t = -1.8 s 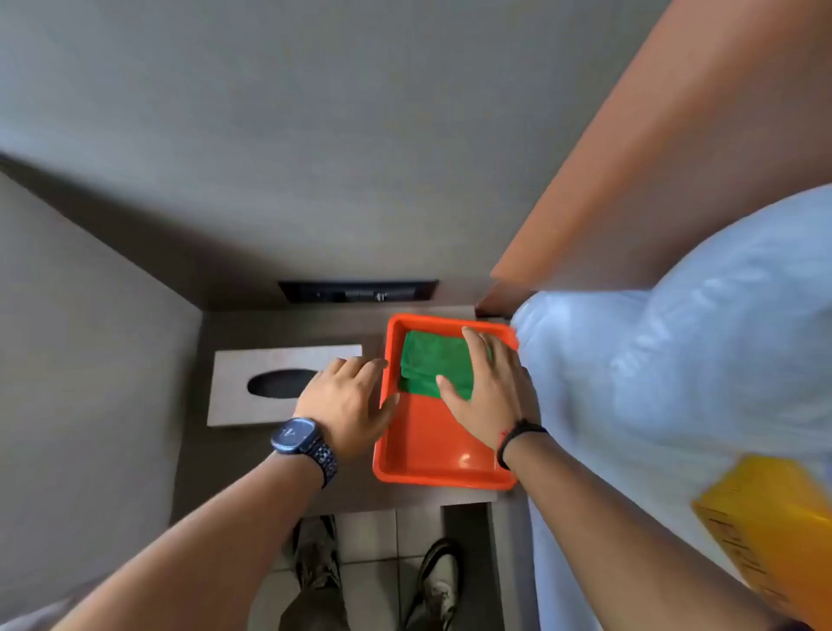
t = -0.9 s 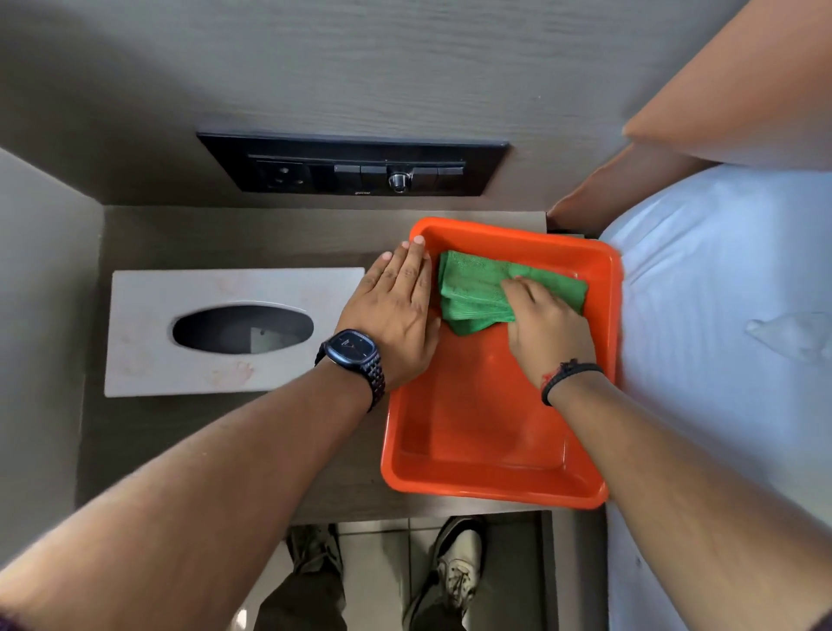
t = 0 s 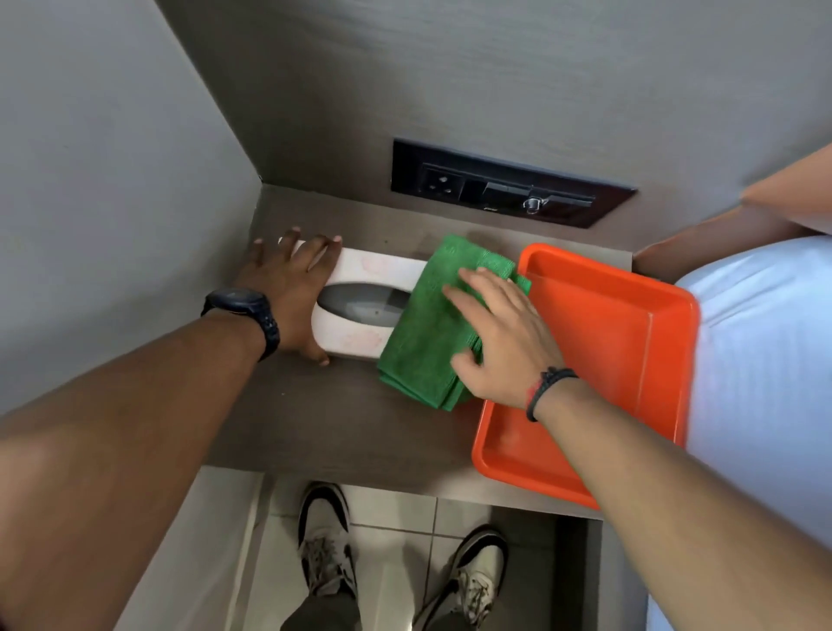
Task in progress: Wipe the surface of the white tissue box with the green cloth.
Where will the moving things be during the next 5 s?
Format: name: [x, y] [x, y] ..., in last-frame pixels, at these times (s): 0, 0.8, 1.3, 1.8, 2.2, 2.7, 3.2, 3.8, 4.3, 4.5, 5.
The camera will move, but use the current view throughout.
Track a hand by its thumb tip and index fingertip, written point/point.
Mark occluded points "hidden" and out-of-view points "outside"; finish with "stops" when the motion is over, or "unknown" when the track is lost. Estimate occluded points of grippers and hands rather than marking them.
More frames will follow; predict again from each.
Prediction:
green cloth: [446, 323] [430, 327] [388, 311] [409, 300] [428, 318] [379, 309] [388, 310] [366, 315] [333, 315] [344, 312] [314, 310]
left hand: [326, 368]/[335, 240] [325, 363]/[334, 244] [328, 354]/[327, 233] [335, 358]/[332, 248] [332, 364]/[333, 248] [330, 308]/[319, 203] [407, 286]/[418, 240] [389, 307]/[388, 247] [327, 310]/[324, 247] [348, 294]/[346, 237] [323, 300]/[316, 237]
right hand: [466, 344]/[455, 288] [399, 327]/[415, 271] [368, 309]/[367, 255] [389, 287]/[391, 234] [409, 310]/[406, 257] [436, 284]/[443, 249] [455, 275]/[460, 246] [455, 277]/[460, 248] stops

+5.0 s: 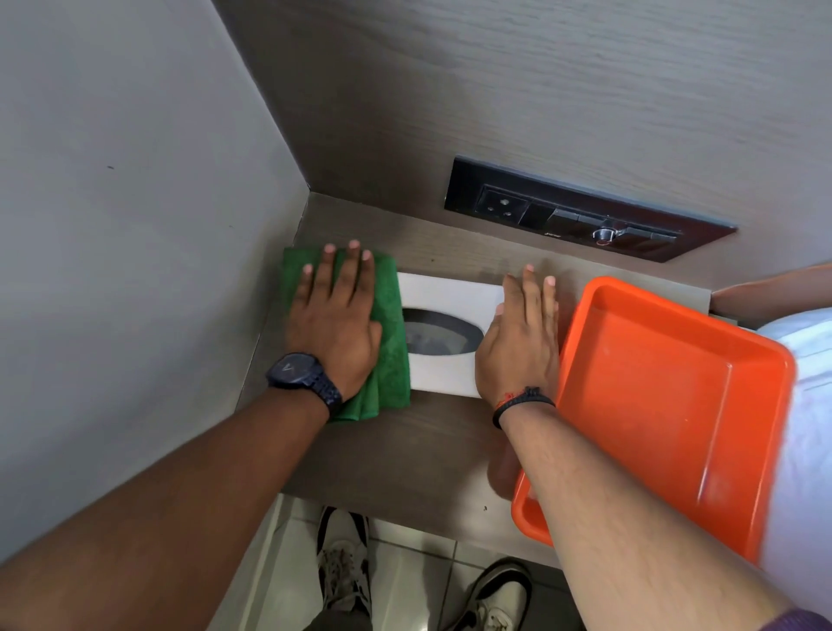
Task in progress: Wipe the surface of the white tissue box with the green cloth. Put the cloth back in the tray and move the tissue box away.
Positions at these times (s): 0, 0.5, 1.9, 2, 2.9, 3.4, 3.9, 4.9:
green cloth: [354, 332] [354, 334] [384, 337] [381, 338] [397, 322] [699, 380] [648, 370] [675, 380]
white tissue box lid: [426, 332] [426, 332] [426, 332] [426, 332] [426, 332] [426, 332] [426, 332] [408, 336]
left hand: [363, 322]/[362, 256] [361, 327]/[363, 258] [404, 315]/[389, 258] [368, 293]/[337, 257] [396, 281]/[364, 283] [655, 390]/[627, 388] [632, 397]/[595, 373] [338, 316]/[314, 329]
right hand: [509, 314]/[513, 277] [509, 312]/[514, 278] [489, 311]/[513, 278] [482, 313]/[509, 287] [419, 302]/[440, 314] [700, 355]/[695, 329] [659, 366]/[673, 325] [469, 342]/[504, 340]

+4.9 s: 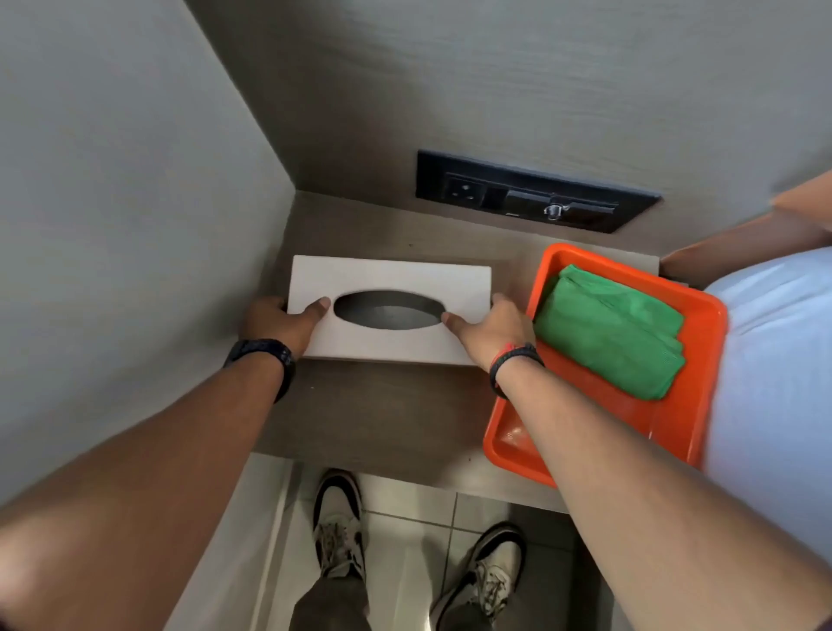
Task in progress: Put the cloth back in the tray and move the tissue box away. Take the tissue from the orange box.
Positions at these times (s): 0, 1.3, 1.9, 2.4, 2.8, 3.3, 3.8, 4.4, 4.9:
white tissue box lid: [389, 310] [400, 310] [399, 304] [370, 403] [364, 409] [376, 401] [376, 401] hidden hidden
left hand: [327, 297]/[306, 310] [359, 300]/[335, 289] [364, 288]/[312, 266] [307, 350]/[281, 363] [308, 356]/[281, 369] [390, 310]/[357, 289] outside outside unknown
right hand: [443, 312]/[475, 310] [449, 314]/[482, 305] [447, 303]/[487, 298] [430, 390]/[467, 385] [415, 396]/[457, 391] [475, 330]/[511, 322] outside outside unknown

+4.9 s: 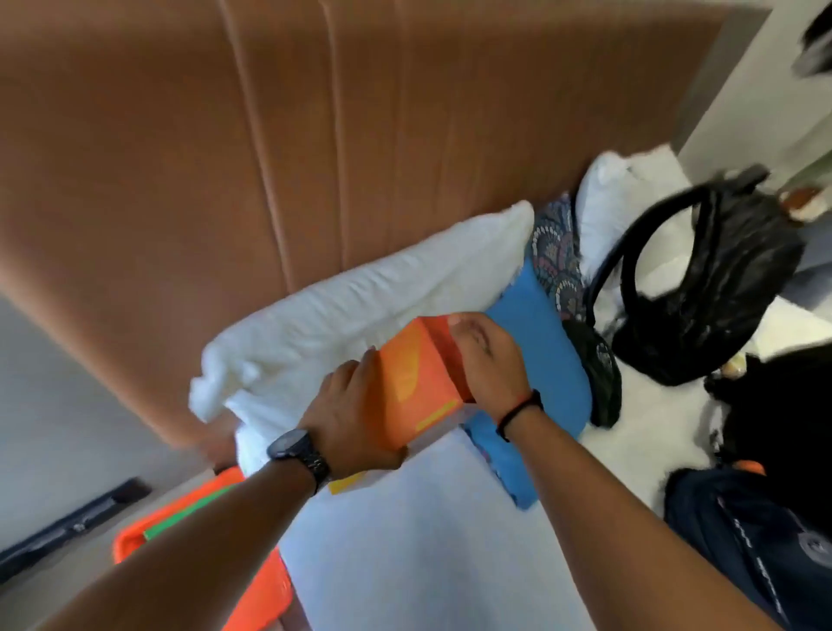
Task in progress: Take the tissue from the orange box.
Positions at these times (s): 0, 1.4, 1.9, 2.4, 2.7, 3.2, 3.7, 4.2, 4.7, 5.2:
orange cardboard box: [400, 397] hidden hidden hidden hidden hidden outside outside [447, 503] [475, 554]
stack of white tissues: hidden hidden hidden hidden hidden hidden hidden hidden [351, 380] [420, 436]

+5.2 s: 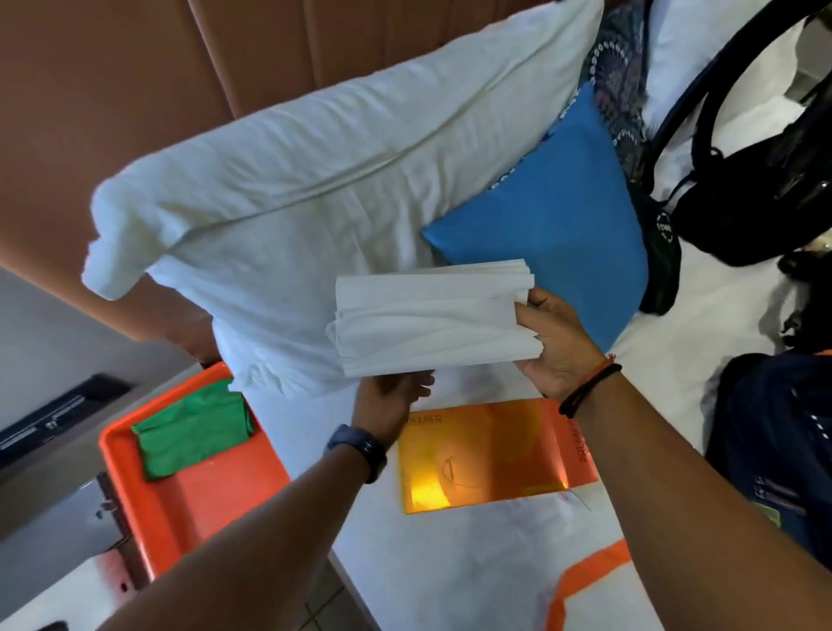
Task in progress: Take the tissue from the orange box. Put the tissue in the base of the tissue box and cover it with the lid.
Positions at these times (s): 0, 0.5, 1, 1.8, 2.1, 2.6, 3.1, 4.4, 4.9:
white tissue box lid: [65, 609] [65, 609] [65, 609] [65, 609] [65, 609] [65, 609] [65, 609] outside outside
stack of white tissues: [435, 319] [154, 323] outside outside outside [32, 564] [9, 575] [11, 562] [11, 562]
left hand: [424, 369]/[428, 364] [59, 389]/[127, 366] outside outside outside outside outside outside outside
right hand: [491, 307]/[482, 288] [104, 282]/[91, 241] outside outside [13, 527]/[31, 509] [56, 538]/[75, 506] [43, 537]/[39, 535] outside outside

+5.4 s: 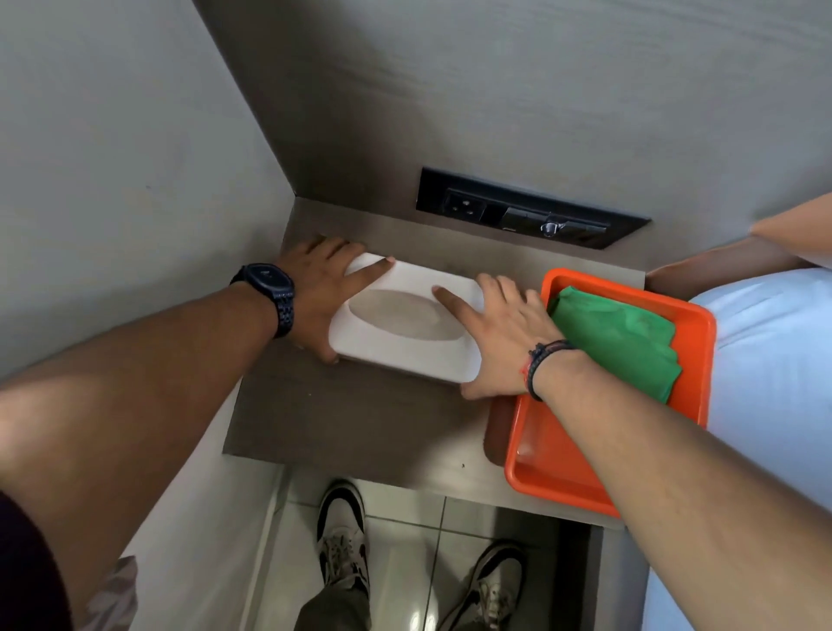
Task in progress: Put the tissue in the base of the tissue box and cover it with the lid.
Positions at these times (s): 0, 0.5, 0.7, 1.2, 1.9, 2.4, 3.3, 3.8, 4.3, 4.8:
left hand: [339, 360]/[387, 255] [339, 351]/[386, 249] [360, 337]/[365, 232] [342, 260]/[336, 272] [343, 262]/[330, 269] [336, 267]/[322, 286] [347, 238]/[326, 255] [349, 241]/[339, 255] [357, 235]/[335, 249] [376, 262]/[353, 258]
right hand: [464, 392]/[441, 285] [465, 383]/[442, 281] [466, 384]/[440, 282] [464, 382]/[440, 281] [461, 381]/[438, 285] [421, 342]/[451, 264] [457, 272]/[479, 281] [459, 276]/[479, 280] [460, 273]/[476, 280] [444, 291]/[471, 279]

